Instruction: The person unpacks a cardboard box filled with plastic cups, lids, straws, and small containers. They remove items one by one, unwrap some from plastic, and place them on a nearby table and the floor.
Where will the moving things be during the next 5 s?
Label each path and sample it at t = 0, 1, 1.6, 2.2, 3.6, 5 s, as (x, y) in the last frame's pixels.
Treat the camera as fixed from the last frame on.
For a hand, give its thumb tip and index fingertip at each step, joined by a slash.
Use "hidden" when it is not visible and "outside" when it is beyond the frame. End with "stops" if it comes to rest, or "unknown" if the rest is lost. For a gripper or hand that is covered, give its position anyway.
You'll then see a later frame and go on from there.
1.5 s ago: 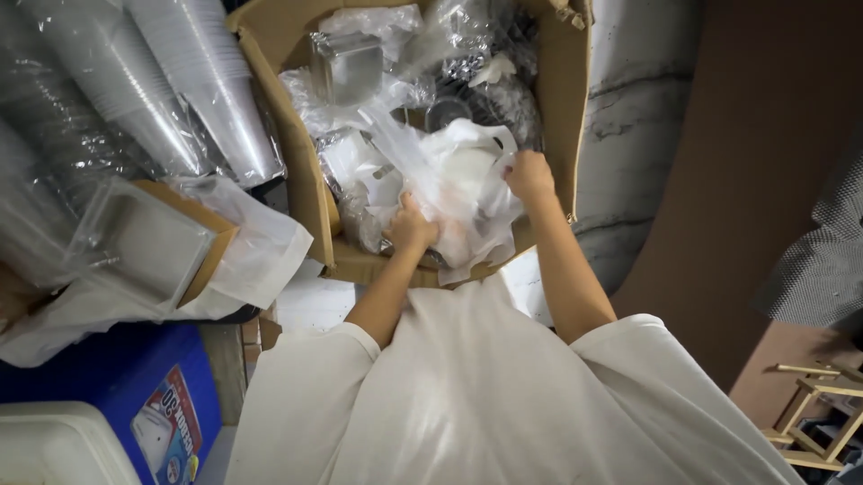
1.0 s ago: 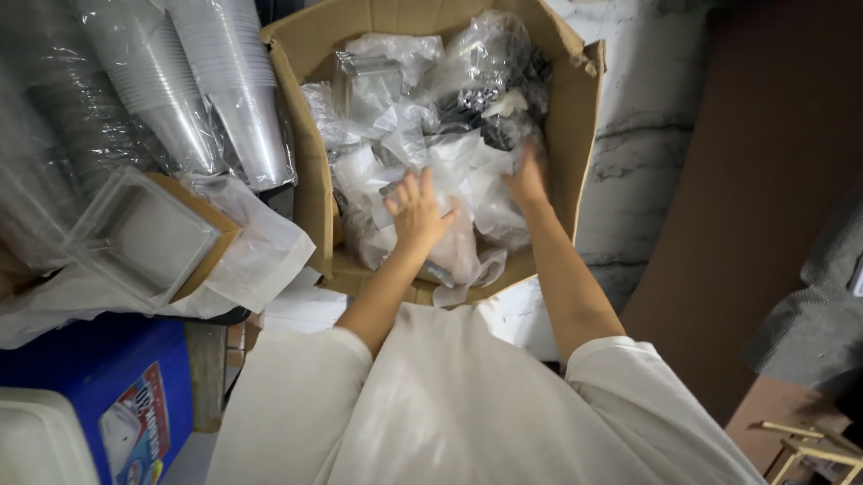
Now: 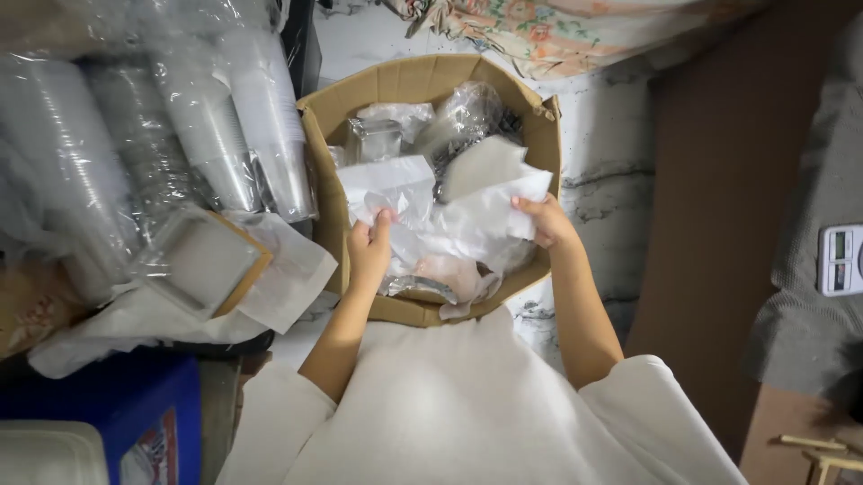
bunch of white plastic bags: (458, 209) (484, 235) (447, 236) (395, 198) (440, 188) (342, 193)
left hand: (388, 214)/(392, 215) (408, 217)/(410, 226) (392, 239)/(389, 204) (344, 223)/(330, 187) (365, 164)/(380, 155) (343, 213)/(348, 209)
right hand: (512, 201)/(510, 187) (522, 256)/(526, 232) (513, 285)/(529, 267) (571, 246)/(560, 234) (513, 237)/(505, 236) (405, 211)/(401, 187)

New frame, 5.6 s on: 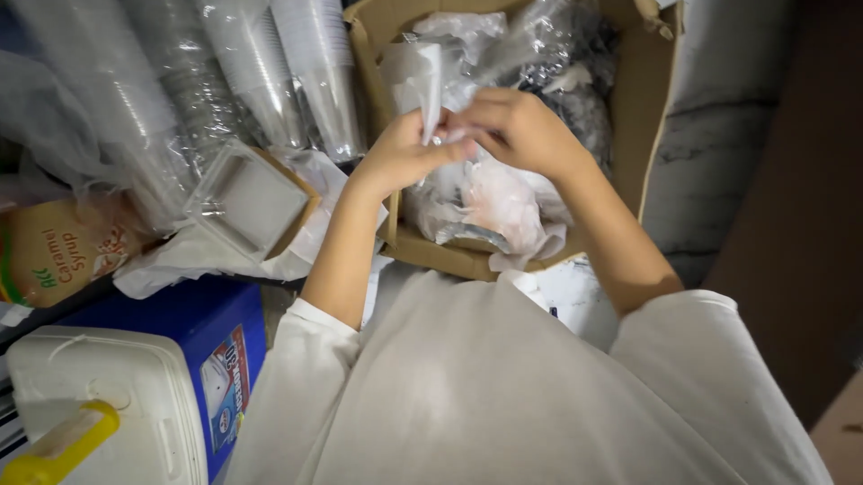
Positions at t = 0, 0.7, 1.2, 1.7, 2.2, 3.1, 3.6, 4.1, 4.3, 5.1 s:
bunch of white plastic bags: (429, 94) (403, 103) (452, 154) (543, 155) (492, 141) (494, 129) (407, 111) (409, 124) (422, 142) (440, 178)
white bag with pinkish contents: (492, 205) (492, 205) (492, 205) (492, 205) (492, 205) (492, 205) (512, 191) (599, 175) (620, 163) (246, 76)
left hand: (468, 151)/(457, 135) (403, 122)/(417, 130) (475, 167)/(489, 147) (511, 196)/(523, 178) (450, 155)/(448, 157) (440, 143)/(443, 136) (418, 124)/(423, 109) (413, 131)/(420, 130) (442, 139)/(447, 150) (449, 179)/(453, 191)
right hand: (471, 138)/(459, 128) (523, 259)/(518, 246) (645, 171)/(623, 157) (628, 146)/(607, 128) (542, 161)/(527, 145) (570, 154)/(559, 145) (503, 204)/(527, 188) (591, 192)/(616, 168) (615, 182)/(658, 154) (377, 84)/(408, 2)

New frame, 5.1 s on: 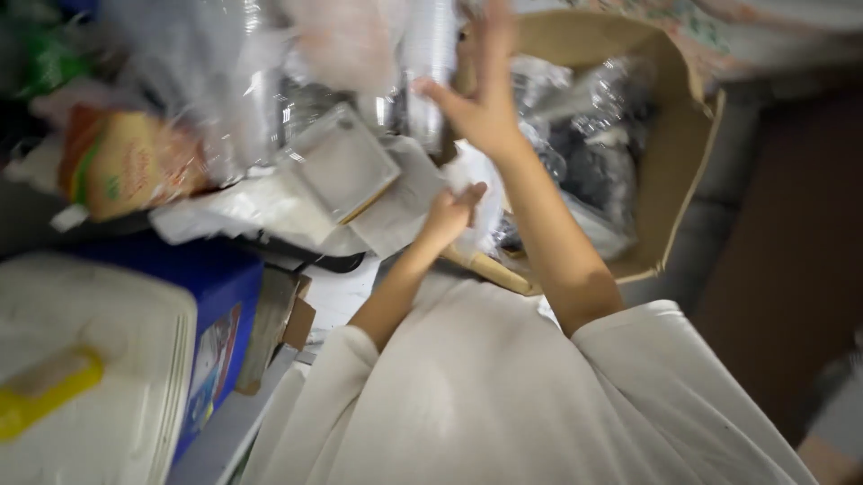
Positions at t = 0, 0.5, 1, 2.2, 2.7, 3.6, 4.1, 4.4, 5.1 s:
bunch of white plastic bags: (472, 189) (443, 152) (452, 159) (522, 168) (484, 179) (463, 216) (476, 133) (477, 116) (501, 149)
white bag with pinkish contents: (344, 40) (324, 42) stops
long sleeve of clear plastic cups: (587, 222) (529, 205) (605, 187) (816, 101) (391, 95) (291, 61) stops
stack of clear dome lids: (565, 172) (565, 172) (565, 172) (565, 172) (565, 172) (565, 172) (536, 186) (519, 189) (554, 193)
left hand: (482, 191)/(481, 204) (434, 164)/(441, 163) (447, 163)/(448, 172) (518, 225)/(504, 192) (509, 207)/(505, 213) (462, 188)/(461, 179) (469, 162)/(462, 147) (469, 164)/(466, 156) (534, 202)/(516, 186)
right hand: (449, 84)/(508, 16) (536, 244)/(558, 214) (659, 289)/(648, 233) outside (391, 30)/(409, 6) (457, 162)/(454, 134) (539, 196)/(556, 192) (526, 189)/(529, 181) (543, 202)/(548, 181)

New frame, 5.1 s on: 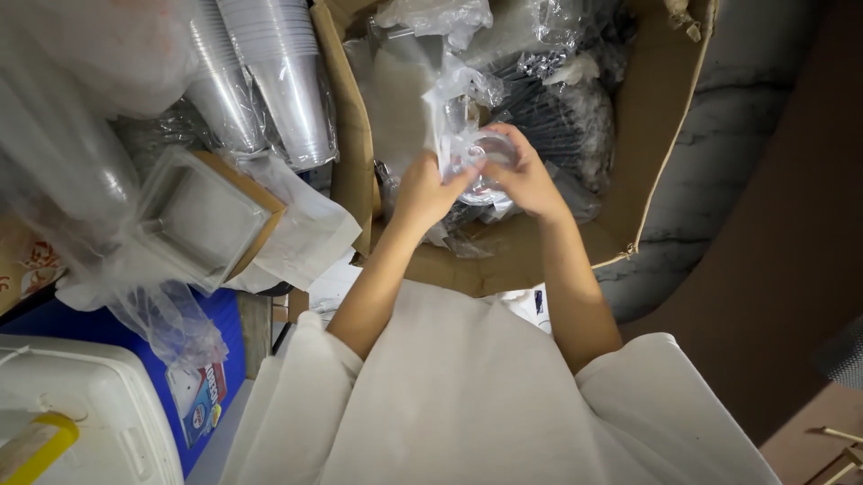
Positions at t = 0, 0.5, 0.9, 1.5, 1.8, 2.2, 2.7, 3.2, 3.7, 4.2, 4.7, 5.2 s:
bunch of white plastic bags: (415, 108) (409, 78) (395, 52) (382, 68) (413, 97) (418, 92) (470, 89) (433, 140) (430, 147) (444, 120) (445, 102) (411, 118)
stack of clear dome lids: (483, 164) (443, 131) (416, 125) (419, 129) (467, 166) (478, 184) (500, 160) (492, 177) (491, 185) (481, 179) (484, 206) (452, 161)
small stack of clear dome lids: hidden hidden hidden (496, 119) (489, 168) (489, 190) (518, 166) (495, 185) (492, 194) (489, 203) (486, 212) (454, 165)
left hand: (470, 171)/(447, 152) (414, 145)/(393, 119) (397, 136)/(384, 107) (387, 145)/(376, 110) (432, 157)/(409, 131) (441, 171)/(426, 156) (471, 173)/(452, 141) (468, 183)/(484, 139) (467, 176)/(474, 141) (475, 192)/(470, 136) (469, 198)/(476, 143) (436, 173)/(437, 129)
right hand: (487, 164)/(490, 134) (459, 137)/(458, 97) (441, 118)/(482, 88) (513, 133)/(516, 106) (511, 185)/(505, 141) (513, 168)/(502, 146) (483, 186)/(560, 125) (468, 225)/(509, 142) (481, 208)/(486, 152) (473, 218)/(468, 169) (528, 186)/(537, 156) (732, 148)/(714, 141)

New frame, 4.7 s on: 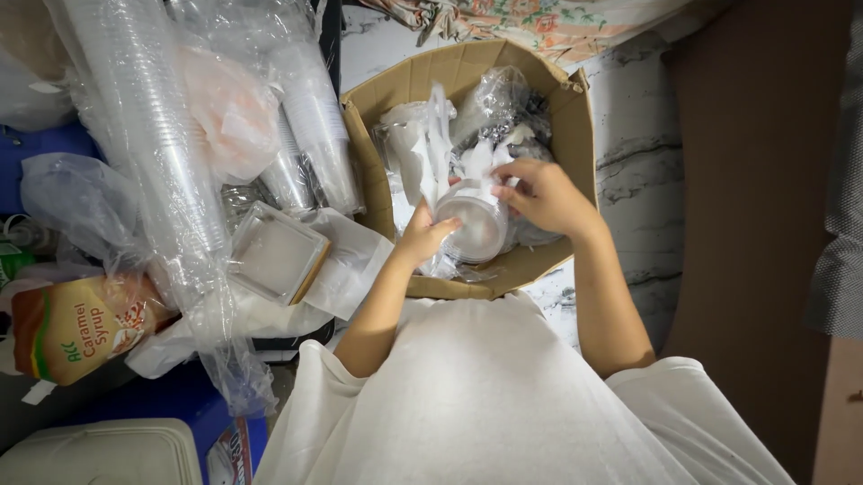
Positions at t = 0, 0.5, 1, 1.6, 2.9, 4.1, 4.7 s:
bunch of white plastic bags: (426, 155) (401, 178) (426, 167) (381, 206) (398, 180) (372, 166) (462, 156)
stack of clear dome lids: (471, 222) (436, 207) (451, 215) (453, 191) (249, 266) stops
small stack of clear dome lids: (473, 222) (439, 207) (453, 215) (454, 190) (249, 265) stops
narrow pack of black straws: (456, 244) (456, 244) (456, 244) (456, 244) (456, 244) (439, 235) (525, 219)
left hand: (458, 223)/(454, 182) (428, 214)/(422, 185) (435, 225)/(433, 186) (384, 223)/(397, 210) (372, 225)/(375, 212) (365, 206)/(372, 213) (504, 273)/(485, 201)
right hand: (498, 189)/(500, 170) (626, 139)/(614, 140) (465, 228)/(466, 174) (449, 202)/(435, 162) (440, 200)/(449, 182) (454, 249)/(449, 225) (510, 241)/(525, 208)

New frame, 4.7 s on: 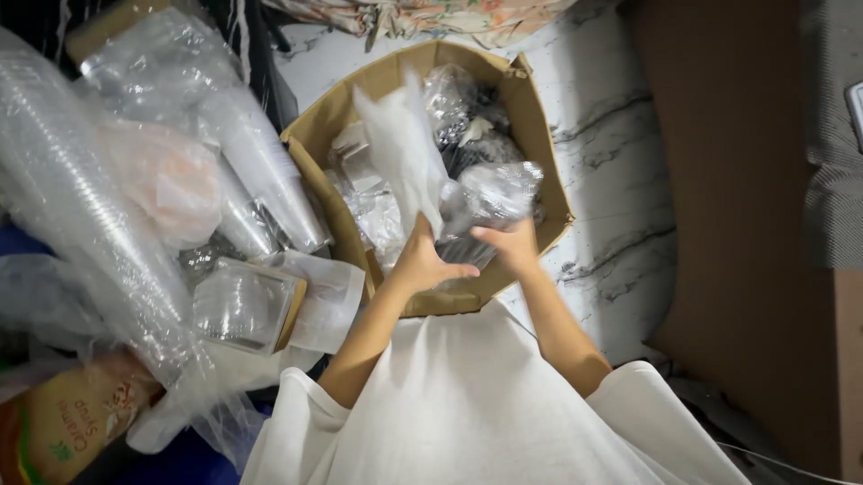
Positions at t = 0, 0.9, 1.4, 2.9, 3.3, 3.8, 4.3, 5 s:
bunch of white plastic bags: (402, 148) (347, 133) (329, 126) hidden hidden hidden (826, 154) (440, 179)
narrow pack of black straws: (485, 209) (372, 209) (364, 194) (417, 96) (662, 139) (799, 223) outside hidden
wide pack of black straws: (488, 155) (487, 135) (501, 130) (589, 188) outside outside outside hidden
left hand: (476, 271)/(438, 195) (396, 221)/(354, 198) (386, 203)/(343, 182) (429, 152)/(385, 70) (646, 189)/(648, 129) (816, 250)/(810, 203) (774, 199)/(759, 195) (461, 244)/(465, 266)
right hand: (477, 232)/(489, 189) (488, 170)/(516, 135) (527, 166)/(557, 129) (577, 235)/(577, 225) (772, 318)/(764, 304) (749, 287)/(816, 235) outside (523, 197)/(534, 155)

